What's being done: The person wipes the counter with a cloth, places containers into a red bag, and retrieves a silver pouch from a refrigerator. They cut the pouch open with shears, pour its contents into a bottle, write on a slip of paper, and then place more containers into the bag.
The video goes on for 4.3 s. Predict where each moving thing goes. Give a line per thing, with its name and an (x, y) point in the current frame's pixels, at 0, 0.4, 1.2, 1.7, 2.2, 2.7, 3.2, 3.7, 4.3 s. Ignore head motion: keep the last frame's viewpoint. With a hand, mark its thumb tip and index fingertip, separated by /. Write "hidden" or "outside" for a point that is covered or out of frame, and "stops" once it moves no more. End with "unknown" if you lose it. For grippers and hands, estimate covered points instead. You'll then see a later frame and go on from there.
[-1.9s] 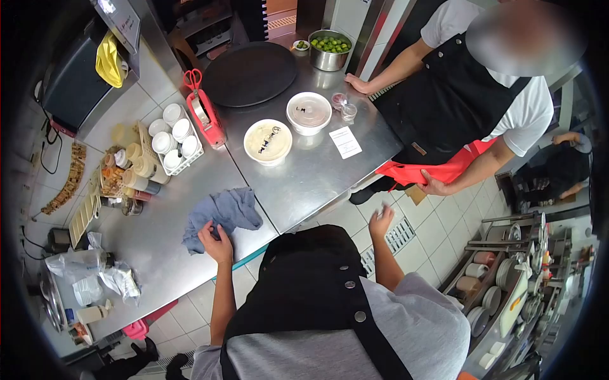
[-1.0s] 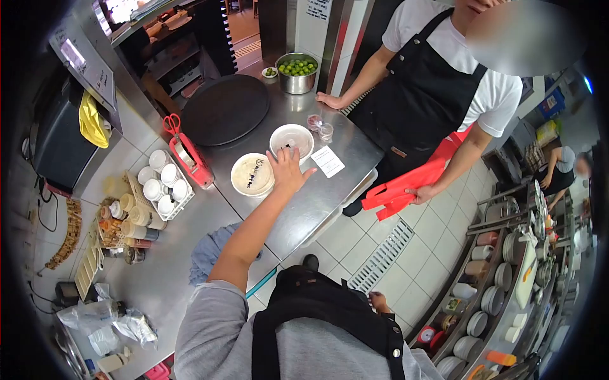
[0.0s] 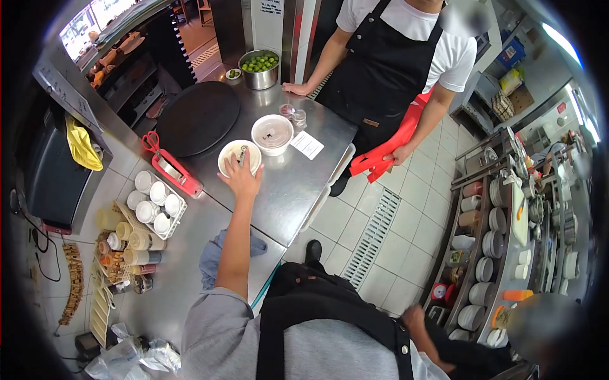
blue-gray cloth: (217, 255) (217, 255) (217, 255) (217, 255) (217, 255) (217, 255) (217, 255) (217, 255) (204, 273)
left hand: (262, 165)/(247, 148) (317, 214)/(314, 197) (299, 152)/(295, 128) (307, 141)/(300, 115) (297, 260)/(288, 253) (297, 275)/(290, 273) (294, 261)/(287, 262) (322, 262)/(318, 263) (293, 369)/(297, 367)
right hand: (404, 310)/(403, 310) (354, 282)/(356, 281) (352, 274)/(356, 272) (354, 292)/(354, 294) (350, 278)/(353, 279) (347, 261)/(349, 261) (457, 244)/(456, 244) (341, 255)/(345, 252) (205, 283)/(189, 273)

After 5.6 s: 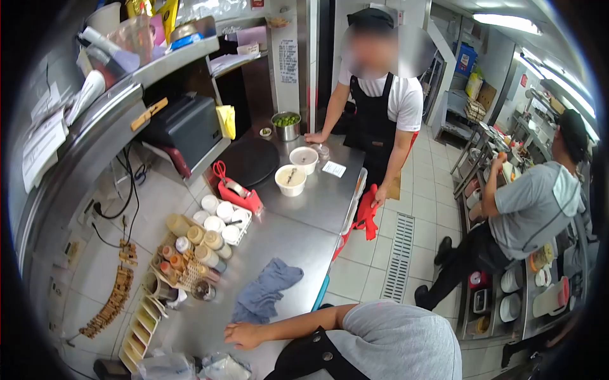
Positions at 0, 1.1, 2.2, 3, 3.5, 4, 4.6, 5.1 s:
left hand: (207, 376)/(201, 379) (394, 252)/(392, 251) (365, 242)/(363, 245) (365, 253)/(358, 255) (357, 254)/(352, 251) (353, 245)/(347, 238) unknown
right hand: (242, 350)/(234, 344) (408, 275)/(411, 273) (395, 279)/(395, 280) (394, 287)/(397, 288) (368, 238)/(368, 239) (332, 235)/(330, 232) (339, 228)/(338, 224) (342, 229)/(342, 232)

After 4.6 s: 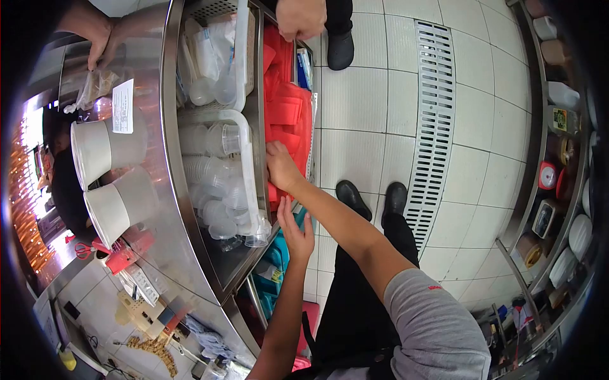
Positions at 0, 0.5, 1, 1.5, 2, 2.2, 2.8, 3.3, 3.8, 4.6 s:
red fabric bag: (285, 133) (284, 141) (302, 138) (372, 167) (427, 176) (428, 182) (217, 230) (210, 241) (218, 260) (184, 196)
right hand: (265, 160)/(260, 151) (274, 155)/(280, 156) (288, 171)/(296, 170) (416, 160)/(423, 173) (519, 255)/(520, 262) (517, 311)/(526, 298) unknown

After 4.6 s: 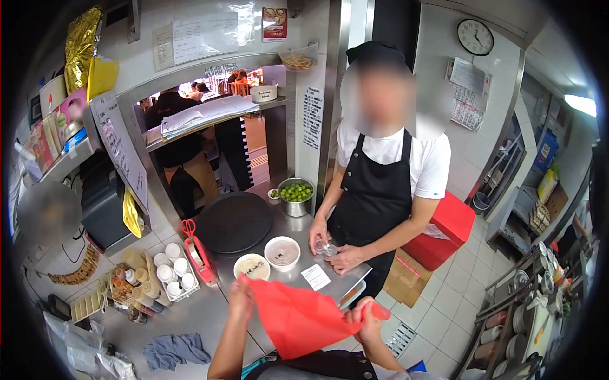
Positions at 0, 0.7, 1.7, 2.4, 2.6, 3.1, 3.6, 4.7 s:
red fabric bag: (301, 318) (316, 318) (264, 325) (287, 326) (290, 326) (288, 319) (258, 317) (261, 318)
white lidded tub of pinkish food: (282, 253) (282, 253) (282, 253) (282, 253) (283, 251) (278, 263) (265, 319) (297, 307)
left hand: (243, 274)/(243, 275) (309, 299)/(307, 306) (221, 307)/(215, 303) (263, 347)/(252, 327) (268, 348)/(257, 328) (268, 343)/(258, 322) (252, 332)/(238, 307) (237, 335)/(235, 320)
right hand: (369, 300)/(356, 305) (332, 302)/(324, 288) (296, 326)/(291, 323) (298, 290)/(305, 293) (289, 255)/(290, 265) (298, 263)/(295, 264) (277, 308)/(271, 309) (276, 321)/(279, 319)

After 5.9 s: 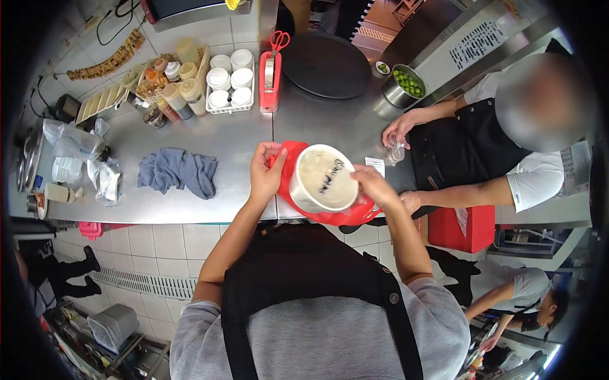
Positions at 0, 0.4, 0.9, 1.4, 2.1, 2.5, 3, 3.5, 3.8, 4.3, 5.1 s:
blue-gray cloth: (178, 171) (178, 171) (178, 171) (178, 171) (178, 171) (178, 171) (178, 171) (161, 171) stops
red fabric bag: (314, 198) (318, 182) (321, 171) (327, 154) (333, 142) stops
white lidded tub of pinkish food: hidden hidden hidden (329, 159) (353, 144) (353, 144) (353, 144) hidden hidden hidden hidden
white lidded tub with black writing: (324, 178) (306, 163) (342, 182) (372, 150) (372, 150) (372, 150) hidden hidden hidden hidden hidden
translucent squeeze bottle: (57, 193) (57, 193) (57, 193) (57, 193) (57, 193) (57, 193) (57, 193) (54, 194) (52, 195) (49, 196) (73, 195)
small white bottle cap: (78, 193) (78, 193) (78, 193) (78, 193) (78, 193) (78, 193) (78, 193) (78, 193) (78, 193) (78, 193) (132, 199)
left hand: (285, 149)/(279, 146) (293, 140)/(293, 127) (317, 185)/(325, 164) (329, 166)/(319, 142) (310, 185)/(310, 166) (277, 237)/(272, 222) (218, 263)/(209, 250) (134, 276)/(130, 270) (115, 243)/(114, 238) (51, 192)/(39, 204) (69, 200)/(61, 179)
right hand: (353, 170)/(342, 171) (324, 169)/(317, 172) (313, 198)/(324, 164) (326, 172)/(328, 151) (349, 219)/(352, 207) (362, 189)/(362, 184) (220, 236)/(212, 231) (171, 179)/(170, 173) (99, 183)/(102, 180) (80, 215)/(76, 207) (126, 207)/(123, 194)

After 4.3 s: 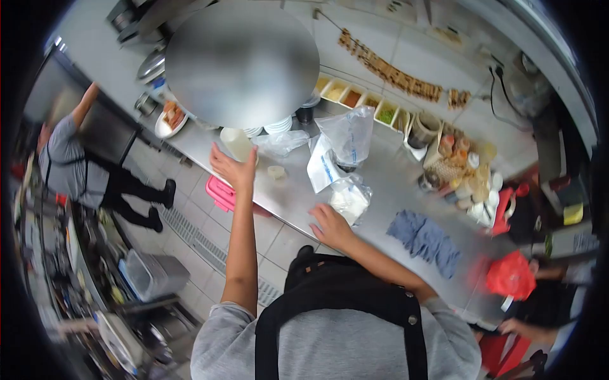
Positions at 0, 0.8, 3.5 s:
translucent squeeze bottle: (238, 145) (350, 212) hidden
small white bottle cap: (276, 172) (388, 247) hidden
left hand: (256, 149)/(217, 143) (357, 220)/(361, 183) (162, 263)/(162, 266)
right hand: (311, 222)/(311, 210) (382, 253)/(389, 241) (144, 166)/(152, 168)

